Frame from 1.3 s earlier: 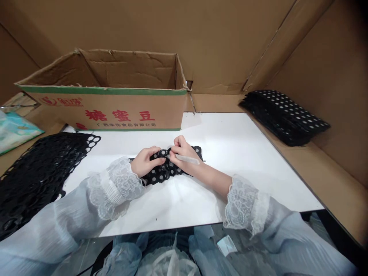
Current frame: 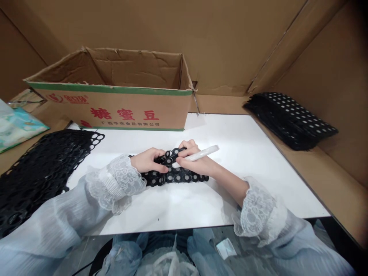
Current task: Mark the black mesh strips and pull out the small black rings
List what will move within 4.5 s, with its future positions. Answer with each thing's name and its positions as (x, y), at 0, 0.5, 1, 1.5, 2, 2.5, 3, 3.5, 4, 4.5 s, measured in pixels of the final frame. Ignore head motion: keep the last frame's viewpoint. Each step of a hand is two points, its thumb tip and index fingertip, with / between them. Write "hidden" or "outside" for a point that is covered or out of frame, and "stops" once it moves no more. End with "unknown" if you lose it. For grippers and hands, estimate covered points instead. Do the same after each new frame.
black perforated mesh strip: (171, 169) (168, 168) (168, 162) (170, 159) (170, 158) (171, 157) (170, 156) (171, 156) (167, 159) (162, 157)
white marking pen: (197, 156) (197, 156) (192, 159) (188, 159) (191, 148) (193, 148) (189, 149) (186, 148) (193, 145) (192, 147)
left hand: (170, 171)/(165, 165) (170, 166)/(167, 164) (170, 163)/(172, 161) (169, 170)/(172, 158) (166, 165)/(167, 165) (168, 163)/(167, 164) (169, 162)/(165, 164) (168, 160)/(166, 163) (146, 169)/(154, 152) (134, 160)/(134, 160)
right hand: (178, 160)/(185, 167) (177, 156)/(182, 166) (176, 153)/(179, 159) (174, 157)/(175, 157) (179, 145)/(180, 154) (179, 152)/(183, 153) (180, 156)/(182, 155) (177, 160)/(178, 159) (182, 147)/(184, 148) (181, 147)/(182, 148)

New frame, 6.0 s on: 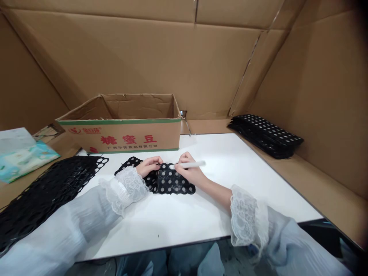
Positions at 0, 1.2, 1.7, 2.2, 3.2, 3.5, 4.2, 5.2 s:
white marking pen: (188, 165) (190, 170) (188, 169) (185, 172) (188, 166) (188, 167) (185, 165) (195, 168)
left hand: (161, 167)/(161, 167) (167, 167)/(163, 171) (167, 167)/(163, 173) (167, 168)/(163, 173) (166, 174)/(163, 171) (167, 173)/(162, 173) (167, 169)/(164, 167) (134, 104)/(137, 108)
right hand: (176, 165)/(180, 170) (175, 167)/(179, 171) (175, 166)/(178, 171) (172, 167)/(173, 169) (174, 168)/(178, 171) (174, 169)/(179, 171) (174, 165)/(175, 160) (116, 211)/(122, 187)

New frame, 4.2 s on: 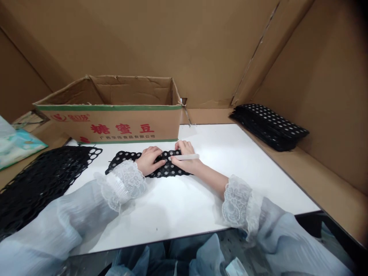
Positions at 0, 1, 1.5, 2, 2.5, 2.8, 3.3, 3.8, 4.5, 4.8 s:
black perforated mesh strip: (155, 166) (153, 173) (153, 173) (153, 173) (152, 165) (152, 164) (149, 162) (147, 163) (152, 167) (153, 168)
white marking pen: (185, 157) (196, 160) (196, 160) (196, 160) (193, 150) (191, 154) (185, 156) (174, 154) (185, 153) (184, 154)
left hand: (166, 160)/(162, 158) (125, 85)/(130, 90) (45, 36)/(42, 40) (137, 148)/(136, 147) (166, 168)/(170, 157) (164, 165)/(171, 157) (158, 162)/(159, 160) (155, 163)/(159, 162) (158, 168)/(163, 165) (159, 169)/(163, 166)
right hand: (173, 156)/(174, 151) (108, 210)/(114, 182) unknown

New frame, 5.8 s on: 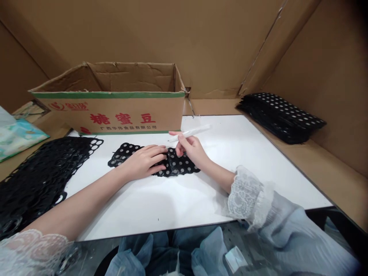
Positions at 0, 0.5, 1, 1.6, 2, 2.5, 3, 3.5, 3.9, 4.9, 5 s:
white marking pen: (190, 133) (184, 147) (183, 147) (182, 148) (182, 146) (187, 146) (183, 152) (182, 150) (192, 139) (187, 143) (188, 142)
left hand: (164, 168)/(165, 160) (166, 176)/(168, 160) (164, 170)/(165, 163) (161, 164)/(163, 164) (166, 164)/(162, 164) (164, 168)/(159, 166) (163, 169)/(157, 170) (161, 163)/(158, 167) (163, 172)/(162, 169) (161, 170)/(160, 170) (161, 170)/(159, 169)
right hand: (179, 136)/(170, 137) (175, 152)/(178, 151) (174, 153)/(177, 153) (173, 153)/(175, 153) (174, 153)/(176, 152) (177, 150)/(180, 150) (174, 159)/(176, 157) (172, 161)/(174, 160) (181, 144)/(185, 145) (177, 148)/(179, 153) (177, 147)/(181, 154)

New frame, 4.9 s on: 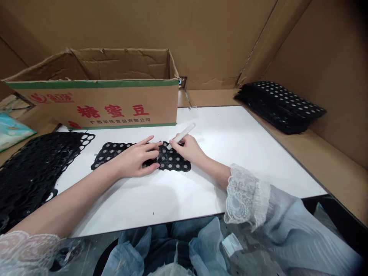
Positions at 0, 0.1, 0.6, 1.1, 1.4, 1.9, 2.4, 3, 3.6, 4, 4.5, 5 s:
black perforated mesh strip: (143, 156) (142, 156) (141, 156) (143, 157) (143, 157) (145, 156) stops
white marking pen: (182, 135) (182, 134) (185, 132) (186, 134) (185, 135) (188, 132) (191, 133) (194, 133) (189, 134) stops
left hand: (156, 164)/(154, 164) (156, 164)/(154, 163) (156, 159)/(153, 160) (153, 162)/(153, 161) (153, 160)/(153, 160) (155, 161)/(155, 161) (155, 161)/(155, 162) (156, 160)/(155, 161) (162, 157)/(168, 140) (167, 167)/(172, 151) (164, 162)/(168, 151) (159, 161)/(160, 156)
right hand: (172, 141)/(175, 147) (172, 140)/(176, 147) (173, 136)/(177, 141) (174, 140)/(177, 145) (175, 139)/(179, 142) (177, 137)/(183, 141) (179, 140)/(186, 143) stops

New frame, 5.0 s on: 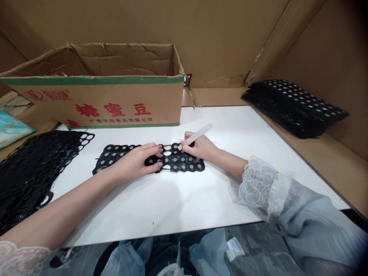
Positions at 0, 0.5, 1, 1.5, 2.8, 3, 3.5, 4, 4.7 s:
white marking pen: (195, 136) (196, 138) (186, 134) (183, 141) (201, 139) (201, 141) (192, 153) (197, 142) (199, 142)
left hand: (161, 164)/(163, 159) (162, 165)/(162, 159) (163, 165)/(164, 158) (161, 161)/(165, 156) (170, 146)/(171, 150) (170, 145)/(171, 151) (169, 145)/(170, 148) (169, 146)/(169, 148) (171, 150)/(170, 154)
right hand: (183, 143)/(189, 145) (183, 143)/(190, 146) (176, 126)/(171, 134) (172, 138)/(170, 136) (189, 139)/(189, 146) (188, 142)/(190, 149) (180, 145)/(186, 152) (186, 144)/(192, 153) (187, 145)/(193, 153)

